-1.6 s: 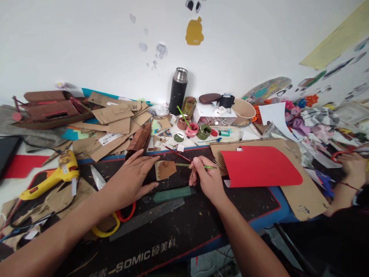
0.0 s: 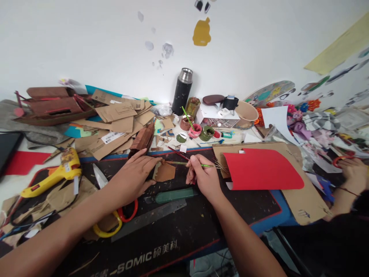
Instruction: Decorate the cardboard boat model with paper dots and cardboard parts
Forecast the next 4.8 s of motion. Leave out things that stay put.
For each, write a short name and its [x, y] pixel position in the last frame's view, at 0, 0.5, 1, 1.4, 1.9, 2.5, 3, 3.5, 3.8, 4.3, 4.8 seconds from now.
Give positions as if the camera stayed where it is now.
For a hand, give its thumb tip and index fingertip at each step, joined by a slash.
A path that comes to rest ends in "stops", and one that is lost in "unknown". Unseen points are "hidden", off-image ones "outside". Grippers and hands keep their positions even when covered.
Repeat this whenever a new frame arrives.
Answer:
green paintbrush: [191, 164] [189, 164] [190, 166] [191, 169] [195, 169] [195, 168] [191, 173] [193, 166] [192, 163] [190, 170] [189, 163]
left hand: [154, 177]/[162, 160] [154, 177]/[163, 160] [153, 177]/[162, 158] [153, 177]/[161, 161] [153, 171]/[157, 171] [151, 176]/[155, 176] stops
right hand: [192, 155]/[189, 167] [190, 155]/[187, 168] [188, 158]/[185, 170] [188, 160]/[186, 173] [194, 160]/[190, 172] [194, 159]/[191, 172] [188, 164]/[184, 176] [193, 157]/[190, 169] [194, 155]/[191, 166] [186, 161]/[184, 173] [190, 156]/[187, 167]

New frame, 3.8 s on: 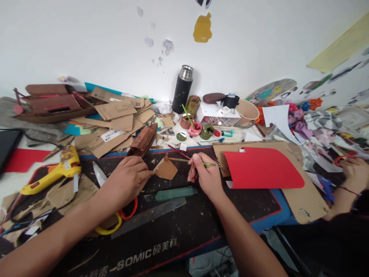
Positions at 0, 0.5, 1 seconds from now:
right hand: [194, 153]/[191, 165] [186, 159]/[184, 172] [190, 154]/[187, 165]

